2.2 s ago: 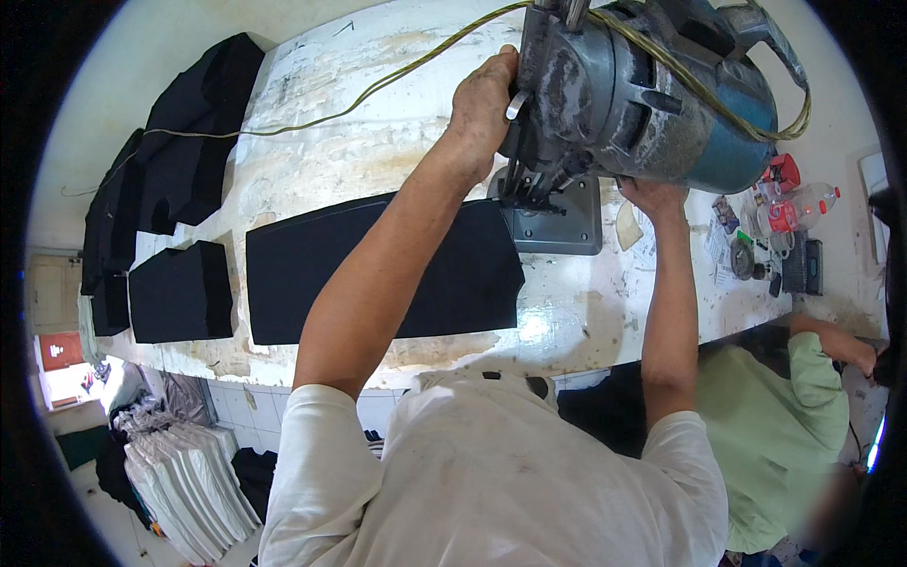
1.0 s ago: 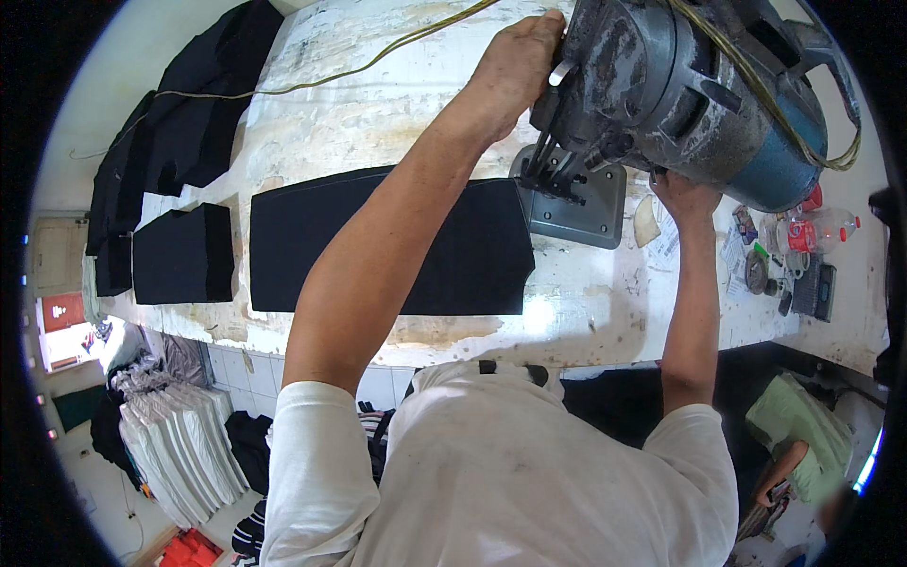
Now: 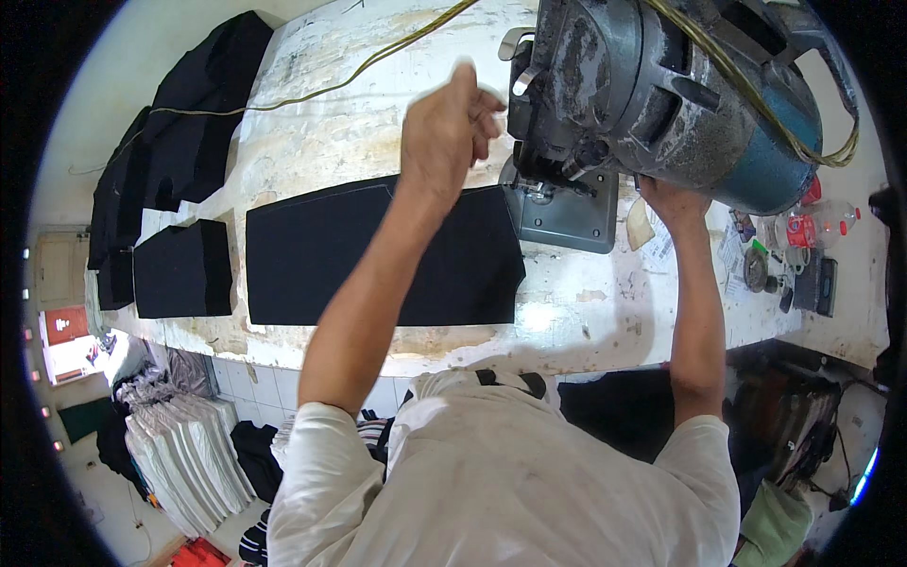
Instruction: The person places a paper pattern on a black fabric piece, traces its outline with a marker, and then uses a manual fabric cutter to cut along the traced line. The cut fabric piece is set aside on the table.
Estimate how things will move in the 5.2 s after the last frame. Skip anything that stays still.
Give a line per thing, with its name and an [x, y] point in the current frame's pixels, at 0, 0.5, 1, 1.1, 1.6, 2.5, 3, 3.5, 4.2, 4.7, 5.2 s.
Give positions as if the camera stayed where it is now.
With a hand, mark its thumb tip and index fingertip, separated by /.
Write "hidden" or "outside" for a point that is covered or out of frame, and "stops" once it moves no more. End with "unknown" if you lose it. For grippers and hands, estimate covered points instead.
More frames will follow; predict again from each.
grey and blue electric fabric cutter: [645, 106] [625, 91] [593, 93] [588, 93] [587, 93] [603, 82] [599, 85] [596, 89] [594, 91] [589, 86] [579, 81]
left hand: [461, 76]/[490, 108] outside/[507, 1] outside/[424, 12] [393, 16]/[415, 28] [413, 52]/[440, 75] [496, 224]/[485, 198] unknown
right hand: [642, 170]/[651, 137] [637, 159]/[640, 128] [592, 129]/[603, 97] [595, 127]/[601, 99] [586, 123]/[597, 95] [601, 130]/[601, 101] [599, 129]/[597, 102] [596, 137]/[594, 109] [591, 146]/[584, 116] [590, 143]/[583, 119] [582, 138]/[575, 111]

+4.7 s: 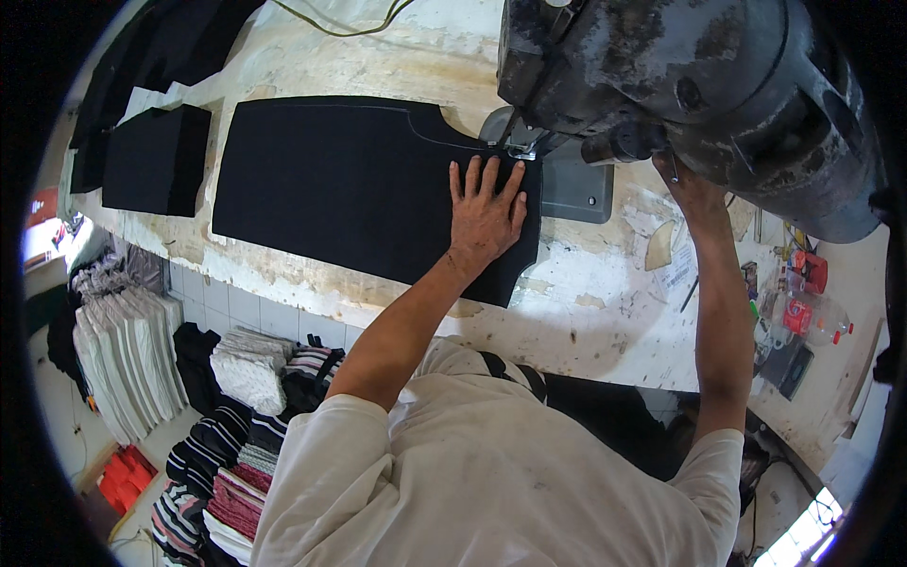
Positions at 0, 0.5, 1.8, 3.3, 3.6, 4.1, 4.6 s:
grey and blue electric fabric cutter: [677, 96] [671, 87] [670, 78] [624, 51] [622, 56] [610, 41] [601, 35]
left hand: [522, 197]/[522, 165] [506, 192]/[500, 159] [475, 189]/[471, 157] [439, 190]/[436, 154] [438, 190]/[435, 154] [441, 189]/[436, 154] [412, 173]/[413, 142]
right hand: [653, 151]/[657, 124] [648, 143]/[654, 113] [640, 133]/[639, 110] [599, 161]/[610, 133] [596, 166]/[599, 144] [596, 151]/[595, 136] [600, 140]/[587, 133]

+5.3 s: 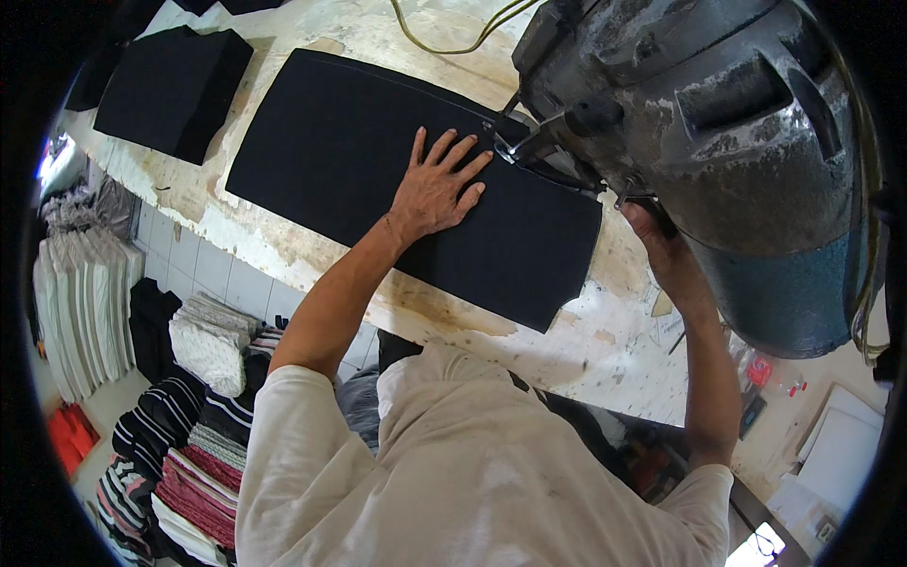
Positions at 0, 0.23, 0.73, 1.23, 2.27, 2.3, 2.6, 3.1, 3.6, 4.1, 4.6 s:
grey and blue electric fabric cutter: [697, 139] [700, 139] [705, 168] [708, 189] [700, 130] [703, 129] [707, 121] [694, 112] [684, 84] [696, 79] [684, 84]
left hand: [482, 187]/[488, 155] [477, 178]/[484, 150] [467, 155]/[475, 124] [467, 159]/[477, 129] [468, 163]/[477, 132] [467, 162]/[477, 131] [469, 157]/[476, 126] [475, 154]/[481, 125] [465, 107]/[466, 99] unknown
right hand: [634, 218]/[633, 208] [612, 226]/[624, 205] [603, 223]/[631, 202] [578, 226]/[603, 242] [566, 186]/[620, 178] [569, 185]/[622, 176] [621, 187]/[648, 190] [661, 185]/[666, 164] [648, 168]/[651, 153] [644, 160]/[648, 136] [636, 162]/[643, 142]

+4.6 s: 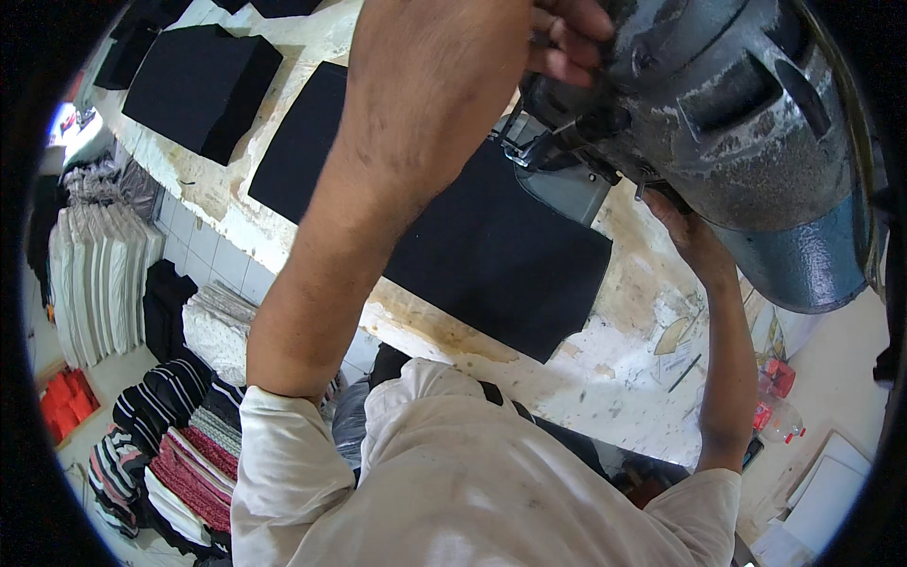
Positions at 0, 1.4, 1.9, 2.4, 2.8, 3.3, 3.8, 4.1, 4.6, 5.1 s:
grey and blue electric fabric cutter: [701, 128] [688, 127] [673, 114] [657, 93] [651, 77] [633, 66] [633, 49] [642, 65] [620, 70] [557, 13]
yellow power cord: [848, 113] [848, 113] [848, 113] [848, 113] [848, 113] [848, 113] [848, 113] [400, 25] hidden hidden
left hand: outside/[558, 4] [481, 188]/[491, 155] [483, 187]/[492, 156] [483, 188]/[491, 158] [458, 167]/[462, 140] [455, 164]/[457, 136] [379, 106]/[395, 80] [441, 71]/[451, 66] unknown
right hand: [646, 207]/[655, 185] [639, 205]/[668, 185] [630, 187]/[644, 163] [616, 185]/[631, 172] [604, 171]/[620, 156] [584, 144]/[612, 138] [590, 152]/[605, 127] [603, 160]/[610, 143] [581, 156]/[590, 130] [545, 124]/[578, 85]

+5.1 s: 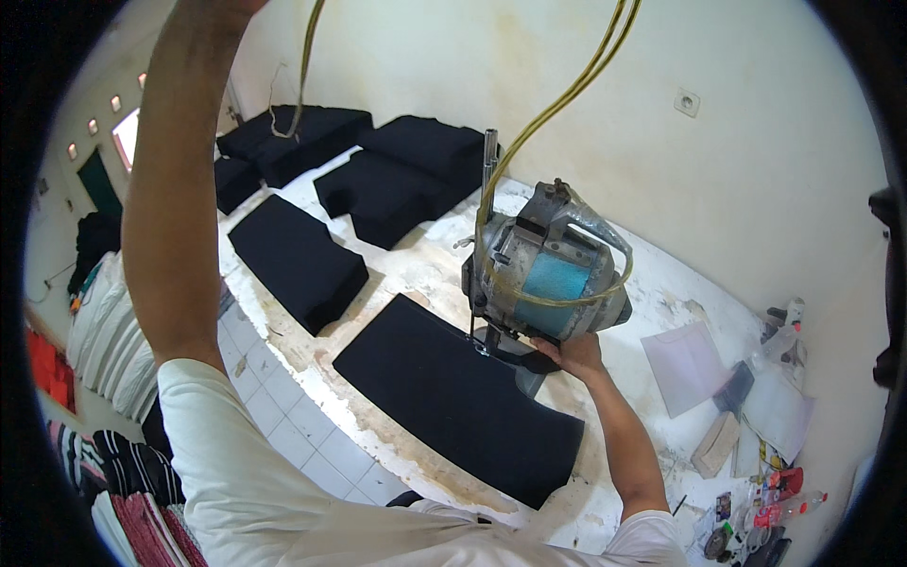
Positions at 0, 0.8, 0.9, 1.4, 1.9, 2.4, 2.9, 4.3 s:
grey and blue electric fabric cutter: [539, 276] [551, 282] [558, 289] [590, 303] [608, 310] [602, 301] [579, 286] [536, 266]
yellow power cord: [567, 96] [389, 437] [400, 434] [427, 415] [420, 404] stops
right hand: [532, 345]/[553, 320] [544, 337]/[547, 328] [545, 341]/[550, 334] [562, 360]/[568, 348] [577, 367]/[583, 351] [570, 363]/[577, 349] [553, 352]/[559, 343] [512, 332]/[524, 315]

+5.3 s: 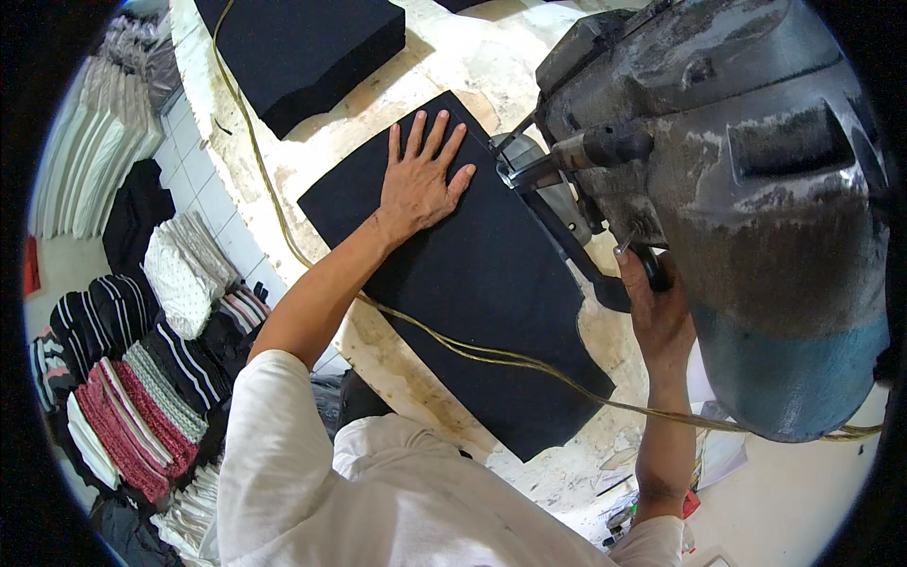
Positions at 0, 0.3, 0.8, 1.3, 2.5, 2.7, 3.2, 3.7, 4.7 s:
grey and blue electric fabric cutter: [723, 184] [715, 159] [709, 141] [698, 118] [679, 92] [674, 90] [654, 65] [645, 55] [615, 26]
right hand: [623, 254]/[643, 262] [609, 246]/[637, 259] [604, 222]/[630, 235] [590, 219]/[624, 231] [572, 182]/[607, 204] [567, 176]/[604, 201] [568, 158]/[597, 160] [549, 154]/[565, 129] [518, 117]/[581, 96]

